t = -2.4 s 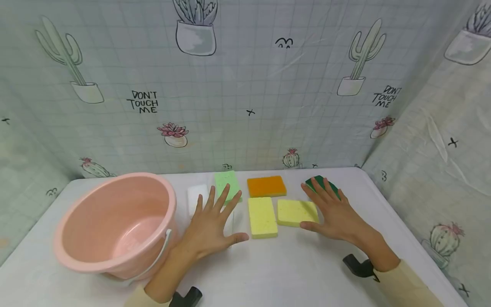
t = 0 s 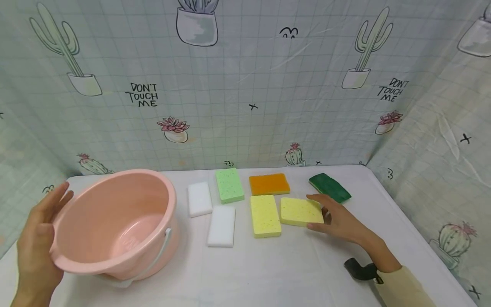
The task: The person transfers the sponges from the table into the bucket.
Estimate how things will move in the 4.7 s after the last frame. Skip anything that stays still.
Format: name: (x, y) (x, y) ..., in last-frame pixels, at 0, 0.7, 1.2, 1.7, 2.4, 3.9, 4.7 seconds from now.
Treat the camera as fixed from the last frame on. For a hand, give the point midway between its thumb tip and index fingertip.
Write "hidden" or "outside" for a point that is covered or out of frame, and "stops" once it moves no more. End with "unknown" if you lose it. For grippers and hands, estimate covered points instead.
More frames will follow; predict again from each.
pink plastic bucket: (117, 225) (128, 225) (128, 226) (128, 226) (132, 225) stops
yellow sponge: (302, 211) (300, 212) (300, 211) (298, 196) (257, 176) (134, 208) (128, 206)
left hand: (57, 202) (72, 209) (75, 214) (74, 211) (78, 209) (82, 211) (82, 209)
right hand: (306, 212) (309, 215) (309, 213) (309, 198) (270, 181) (152, 200) (149, 206)

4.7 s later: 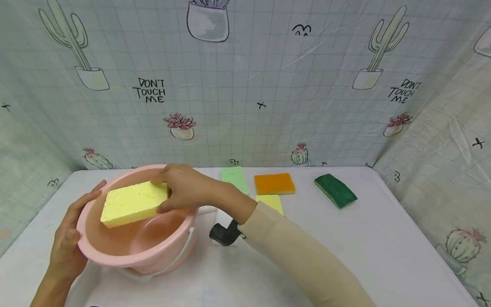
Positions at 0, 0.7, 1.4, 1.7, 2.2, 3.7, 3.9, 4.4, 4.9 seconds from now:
yellow sponge: (134, 204) (137, 204) (168, 221) stops
yellow sponge: (271, 205) (271, 205) (271, 205) (271, 205) (271, 205) (270, 219) (269, 222) (268, 232) (268, 236)
right hand: (155, 204) (156, 202) (168, 184) (202, 178) (249, 188) (280, 206) (280, 209) (279, 220) (280, 227)

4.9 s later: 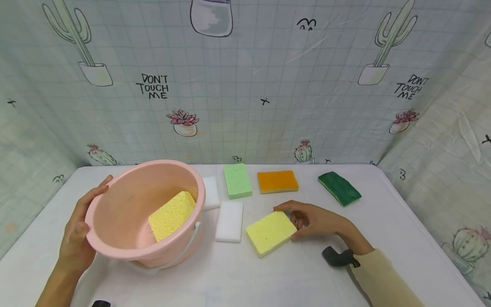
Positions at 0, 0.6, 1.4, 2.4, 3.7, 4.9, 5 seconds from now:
yellow sponge: (272, 233) (272, 226) (255, 199) (184, 187) (134, 207) (150, 207) (151, 208)
right hand: (283, 224) (286, 219) (271, 194) (206, 178) (153, 195) (160, 195) (160, 194)

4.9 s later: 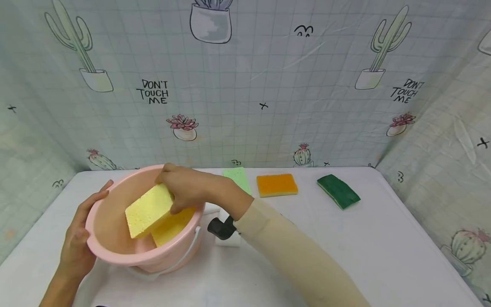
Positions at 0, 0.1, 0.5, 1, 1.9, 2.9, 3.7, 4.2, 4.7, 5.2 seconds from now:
yellow sponge: (150, 211) (151, 212) (162, 221) stops
light green sponge: (238, 179) (238, 179) (238, 179) (238, 179) (238, 179) (237, 182) (237, 183) (237, 177) (241, 166) (227, 159)
right hand: (160, 198) (160, 197) (164, 187) (191, 172) (231, 182) (236, 186) (239, 189) (241, 184) (245, 173) (234, 165)

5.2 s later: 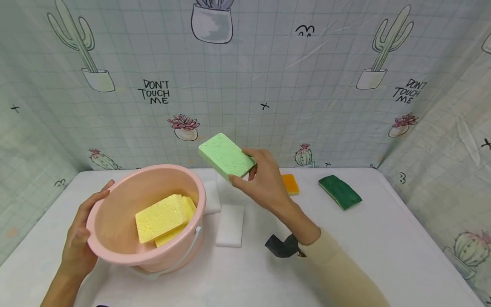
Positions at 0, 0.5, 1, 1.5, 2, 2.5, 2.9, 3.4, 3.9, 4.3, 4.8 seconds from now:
light green sponge: (227, 158) (195, 161) (159, 185) (148, 202) (150, 210) (151, 211) (155, 213) stops
right hand: (234, 165) (206, 167) (175, 186) (160, 197) (159, 203) (157, 203) (162, 203) (159, 201) (182, 185) (211, 189) (231, 206)

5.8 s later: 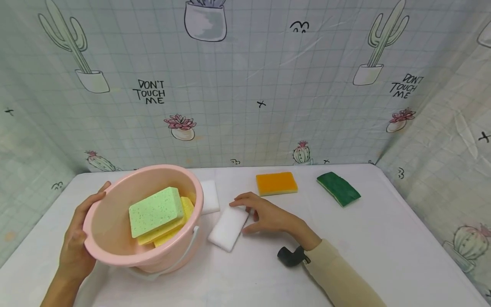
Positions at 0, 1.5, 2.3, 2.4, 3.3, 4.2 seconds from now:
white sponge: (229, 227) (232, 221) (216, 203) (208, 198) (151, 210) (145, 226)
right hand: (235, 220) (246, 214) (238, 197) (229, 193) (171, 202) (159, 214)

